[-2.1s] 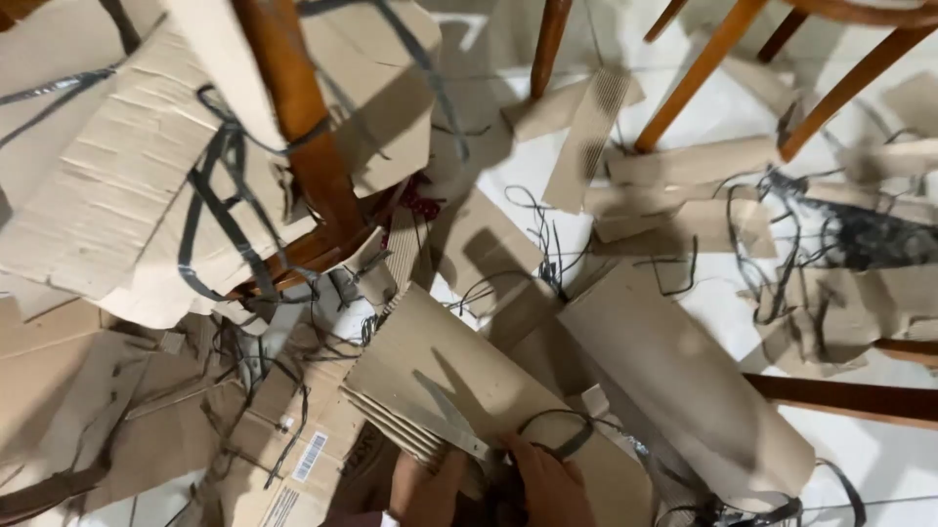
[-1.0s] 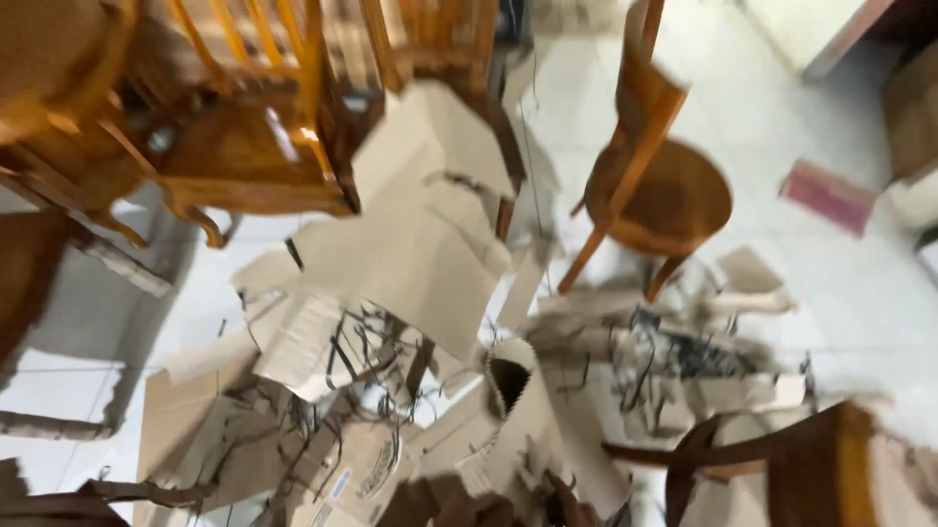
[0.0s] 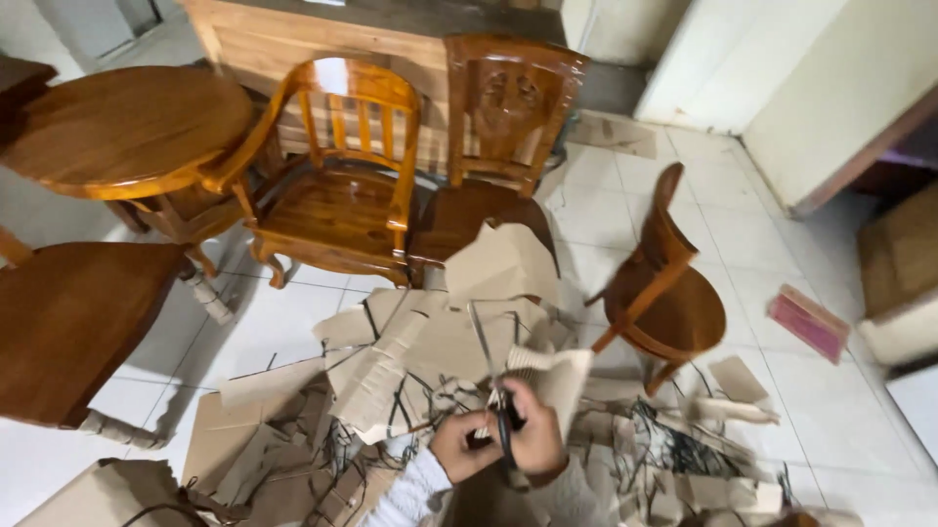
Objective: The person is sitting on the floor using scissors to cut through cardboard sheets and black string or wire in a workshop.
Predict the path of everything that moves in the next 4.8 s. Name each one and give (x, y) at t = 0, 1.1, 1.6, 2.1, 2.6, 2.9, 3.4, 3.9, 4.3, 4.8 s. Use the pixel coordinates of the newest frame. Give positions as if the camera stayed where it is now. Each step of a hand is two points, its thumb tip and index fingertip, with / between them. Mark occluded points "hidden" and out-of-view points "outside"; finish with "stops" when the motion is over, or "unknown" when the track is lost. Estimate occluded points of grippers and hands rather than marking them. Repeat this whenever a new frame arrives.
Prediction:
black-handled scissors: (498, 392) (523, 295) (592, 347) (555, 321) (558, 299) (628, 345) (624, 327) (689, 273) (757, 248) (631, 313)
curled corrugated cardboard sheet: (551, 392) (513, 411) (582, 434) (570, 429) (540, 387) (564, 388) (572, 345) (599, 306) (626, 274) (557, 251)
black plastic string: hidden hidden hidden hidden hidden hidden (527, 399) (546, 354) (563, 314) (513, 330)
large creased cardboard piece: (469, 341) (458, 337) (517, 351) hidden hidden hidden hidden hidden hidden hidden
small folded cardboard piece: (503, 265) (503, 265) (503, 265) (503, 265) (496, 286) (553, 326) (593, 382) hidden hidden hidden
left hand: (503, 442)/(500, 443) (463, 465)/(473, 461) (556, 451)/(561, 436) (529, 437)/(539, 430) (492, 429)/(516, 409) (498, 412)/(538, 392) (499, 384)/(536, 371) (518, 328)/(547, 323) (538, 257)/(570, 255) (446, 288)/(460, 278)
right hand: (487, 414)/(496, 383) (506, 300)/(528, 295) (575, 348)/(587, 337) (552, 334)/(560, 314) (561, 316)/(562, 298) (623, 360)/(630, 355) (605, 329)/(623, 319) (653, 285)/(681, 271) (710, 251)/(757, 247) (627, 301)/(640, 305)

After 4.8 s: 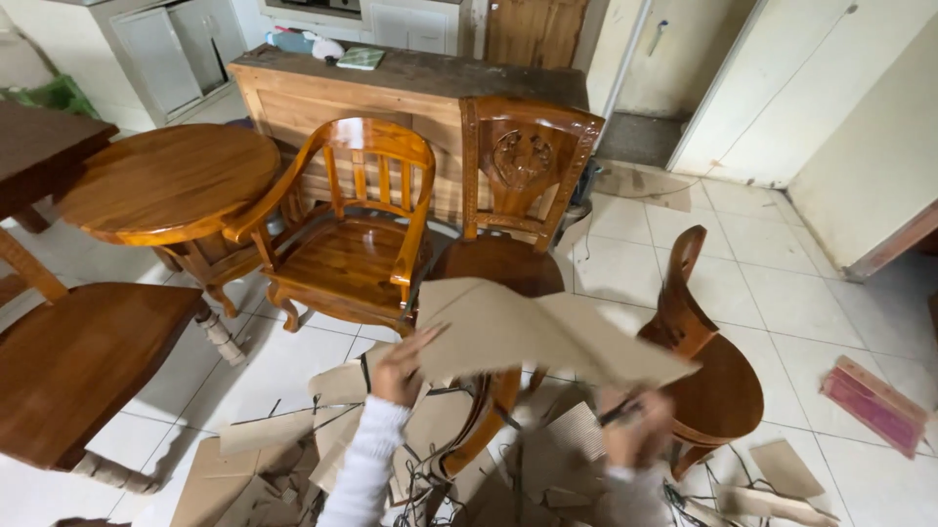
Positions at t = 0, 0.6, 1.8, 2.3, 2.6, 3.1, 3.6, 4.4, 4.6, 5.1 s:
black-handled scissors: (627, 407) (545, 458) (513, 403) (530, 403) (515, 400) (515, 383) (513, 386) (525, 397) stops
curled corrugated cardboard sheet: (542, 334) (502, 361) (495, 360) (508, 369) (502, 384) (502, 394) (496, 375) stops
black plastic string: (491, 417) (438, 483) (454, 446) (444, 452) (421, 470) (451, 455) (482, 401) (478, 421) (469, 422) (479, 400)
left hand: (417, 368)/(431, 359) (442, 479)/(448, 458) (458, 454)/(459, 437) (456, 416)/(461, 429) (443, 438)/(440, 443) (462, 445)/(456, 448) (484, 408)/(480, 400) (486, 434)/(485, 404) (484, 438)/(479, 416) (495, 416)/(481, 401)
right hand: (622, 392)/(638, 397) (545, 455)/(552, 454) (491, 413)/(516, 419) (513, 426)/(531, 409) (504, 441)/(517, 416) (485, 403)/(516, 398) (495, 406)/(512, 396) (493, 402)/(521, 396) (492, 404)/(522, 397) (496, 395)/(524, 397)

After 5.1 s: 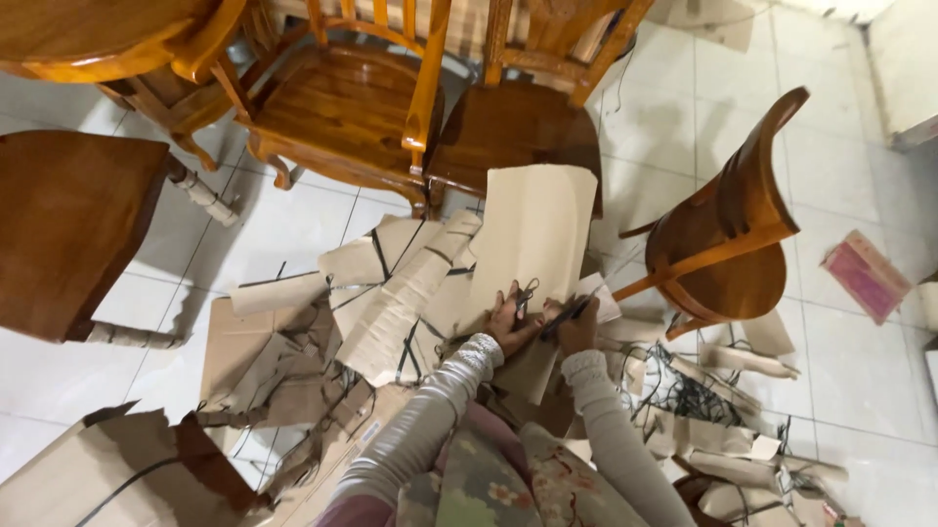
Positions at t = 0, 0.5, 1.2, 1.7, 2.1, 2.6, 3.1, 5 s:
black-handled scissors: (580, 305) (581, 267) (596, 284) (583, 302) (456, 340) (397, 342) (467, 375) (629, 469)
curled corrugated cardboard sheet: (532, 274) (533, 276) (533, 283) (534, 290) (514, 287) stops
black plastic string: (523, 302) (540, 285) (493, 318) (441, 361) (411, 413) (330, 353) (376, 400) (526, 447)
left hand: (543, 322)/(523, 300) (554, 305)/(538, 268) (502, 326)/(497, 315) (463, 368)/(457, 372) (408, 417)/(406, 421) (307, 324)/(309, 322) (327, 407)/(339, 389) unknown
right hand: (543, 297)/(573, 301) (549, 287)/(574, 280) (545, 286)/(577, 292) (545, 309)/(561, 301) (426, 386)/(437, 351) (369, 383)/(377, 352) (436, 421)/(446, 384) (572, 486)/(587, 462)

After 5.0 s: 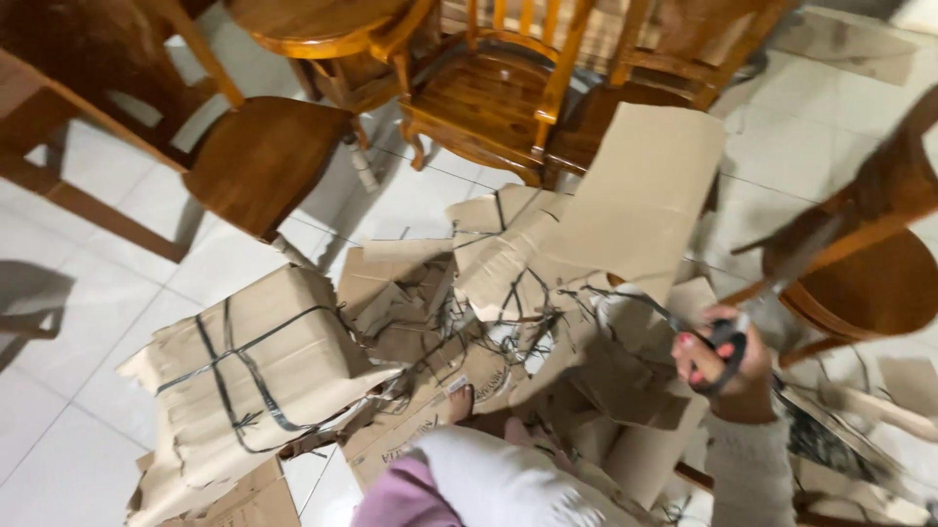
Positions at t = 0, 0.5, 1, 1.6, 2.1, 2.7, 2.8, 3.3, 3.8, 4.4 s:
black-handled scissors: (744, 322) (782, 334) (812, 333) (821, 352) (808, 335) (915, 338) outside outside (849, 330) (725, 370)
black plastic string: (645, 303) (655, 306) (679, 315) (746, 371) (721, 358) (701, 336) (702, 333) (647, 310) (637, 294) (590, 304)
right hand: (686, 336)/(702, 320) (716, 351)/(732, 338) (733, 362)/(751, 338) (731, 383)/(760, 340) (710, 370)/(750, 324) (789, 322)/(845, 315) (812, 316)/(880, 316) (876, 315)/(936, 323) (762, 326)/(809, 316) (676, 380)/(697, 361)

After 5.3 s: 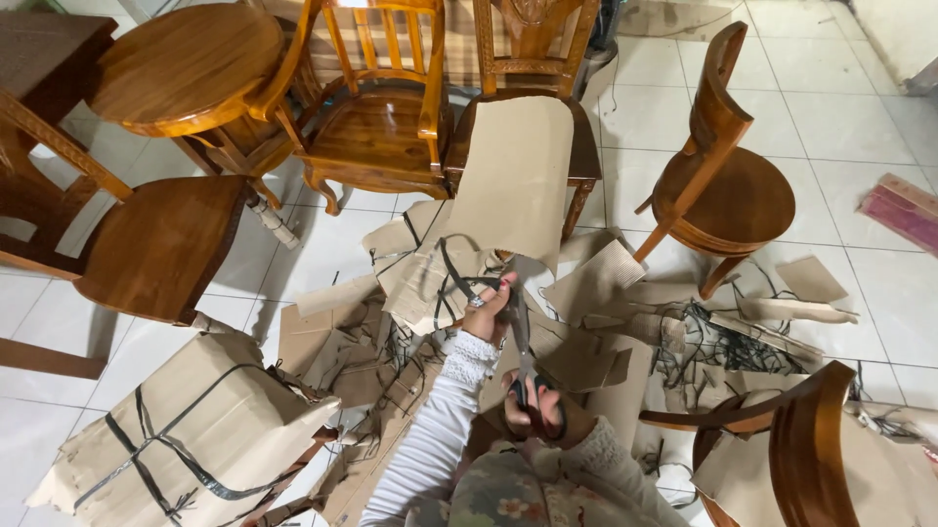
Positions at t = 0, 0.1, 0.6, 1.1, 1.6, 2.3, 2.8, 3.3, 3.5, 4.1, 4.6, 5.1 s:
black-handled scissors: (526, 360) (529, 353) (537, 358) (544, 344) (550, 351) (558, 352) (558, 350) (556, 347) (562, 351) (596, 316) (583, 311) (598, 320)
black plastic string: (475, 283) (472, 285) (473, 295) (502, 302) (499, 304) (499, 306) (490, 311) (493, 311) (493, 314) (512, 313) stops
left hand: (509, 287)/(512, 277) (513, 288)/(518, 277) (521, 291)/(512, 307) (542, 307)/(541, 323) (543, 311)/(535, 314) (540, 319)/(541, 318) (547, 313)/(544, 315) (543, 306)/(540, 311) (551, 311)/(546, 317) (553, 308)/(549, 313) (554, 317)/(546, 324) (564, 315)/(559, 325)
right hand: (554, 393)/(505, 389) (555, 386)/(508, 375) (548, 374)/(512, 375) (552, 366)/(521, 375) (562, 381)/(523, 379) (594, 372)/(537, 392) (578, 376)/(537, 381) (557, 376)/(541, 394) (558, 375)/(539, 381) (565, 333)/(570, 315) stops

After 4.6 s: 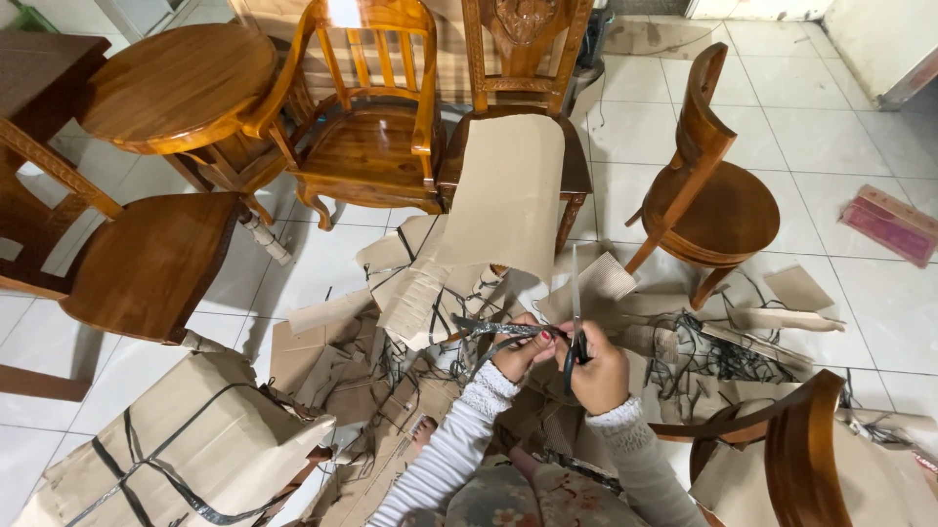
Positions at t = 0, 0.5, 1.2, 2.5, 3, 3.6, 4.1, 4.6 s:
black-handled scissors: (576, 325) (591, 333) (601, 327) (601, 329) (661, 288) (579, 315) (645, 294) (580, 333)
black plastic string: (509, 329) (512, 331) (577, 346) (578, 344) (582, 331) (573, 306) (556, 322) (537, 298)
left hand: (547, 330)/(540, 338) (557, 329)/(553, 339) (498, 385)/(499, 393) (570, 346)/(565, 374) (540, 359)/(536, 376) (545, 344)/(551, 353) (499, 337)/(504, 355) (513, 321)/(522, 342)
right hand: (562, 342)/(565, 329) (564, 343)/(566, 333) (575, 348)/(576, 338) (576, 348)/(572, 332) (633, 287)/(636, 289) (541, 323)/(550, 315) (608, 300)/(630, 303) (544, 343)/(578, 320)

